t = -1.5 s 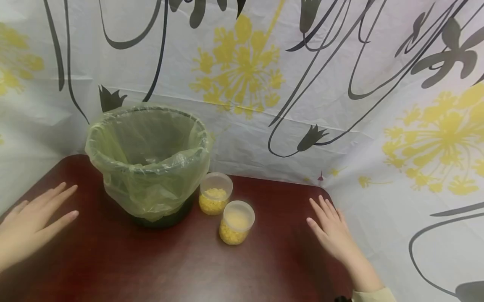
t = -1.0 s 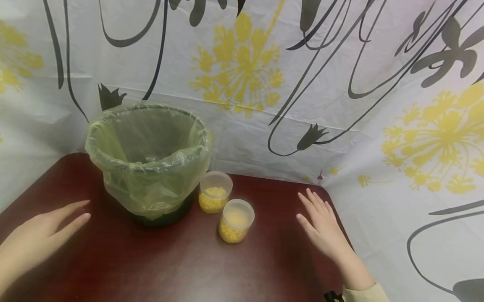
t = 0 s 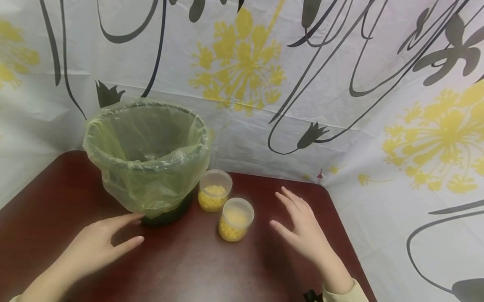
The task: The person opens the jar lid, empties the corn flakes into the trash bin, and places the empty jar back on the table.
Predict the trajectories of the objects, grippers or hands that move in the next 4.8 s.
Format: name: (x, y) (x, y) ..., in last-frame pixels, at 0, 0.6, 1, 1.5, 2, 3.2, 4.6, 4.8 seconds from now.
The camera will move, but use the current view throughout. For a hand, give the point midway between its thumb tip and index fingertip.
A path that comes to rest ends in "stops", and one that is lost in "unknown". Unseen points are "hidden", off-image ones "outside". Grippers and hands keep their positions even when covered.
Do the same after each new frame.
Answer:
clear plastic jar of corn flakes: (235, 222) (235, 222) (235, 222) (235, 222) (235, 222) (231, 231) (218, 263) (217, 266)
round translucent jar lid: (238, 212) (238, 212) (238, 212) (238, 212) (238, 212) (234, 221) (220, 254) (219, 257)
left hand: (148, 227) (178, 227) (195, 225) (205, 227) (213, 227) (218, 231) (221, 259) (220, 264)
right hand: (278, 208) (260, 210) (254, 210) (247, 210) (241, 212) (236, 219) (222, 256) (220, 258)

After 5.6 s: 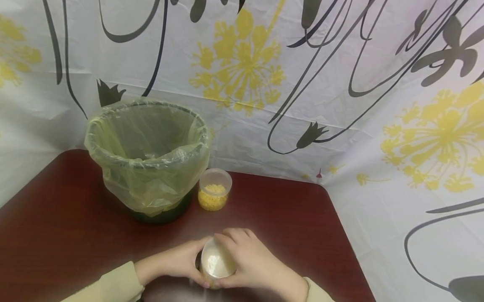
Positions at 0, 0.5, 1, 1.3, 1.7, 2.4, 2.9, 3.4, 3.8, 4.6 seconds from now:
left hand: (221, 263) (221, 264) (222, 264) (222, 267) (222, 270) (221, 277) (222, 276) (222, 275) (223, 273) (221, 277)
right hand: (219, 260) (219, 261) (221, 264) (222, 265) (225, 264) (222, 268) (220, 271) (223, 269) (223, 269) (219, 269)

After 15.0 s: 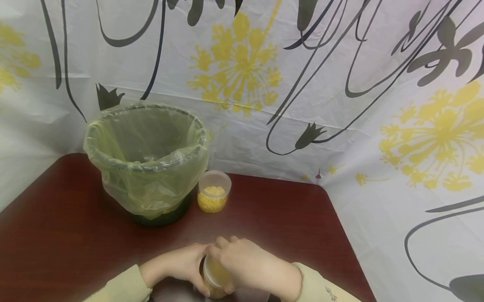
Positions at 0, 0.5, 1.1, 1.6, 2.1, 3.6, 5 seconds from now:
round translucent jar lid: (222, 268) (221, 269) (221, 268) (223, 258) (236, 245) (260, 229) (262, 240)
right hand: (221, 271) (225, 273) (223, 273) (225, 261) (236, 243) (262, 229) (262, 243)

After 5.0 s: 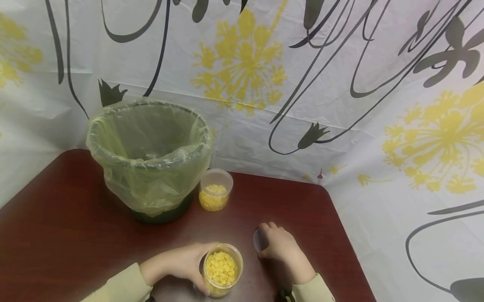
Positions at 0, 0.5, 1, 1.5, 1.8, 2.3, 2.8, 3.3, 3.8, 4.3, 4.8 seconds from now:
clear plastic jar of corn flakes: (222, 270) (221, 270) (219, 273) (212, 274) (207, 272) (194, 256) (179, 249) (164, 232) (149, 216) (135, 202) (125, 184)
left hand: (226, 273) (226, 272) (224, 275) (217, 274) (213, 273) (202, 258) (187, 250) (170, 235) (155, 220) (140, 205) (130, 188)
right hand: (264, 242) (264, 242) (260, 234) (255, 214) (254, 199) (250, 175) (236, 156) (224, 147) (214, 141) (205, 145) (204, 147)

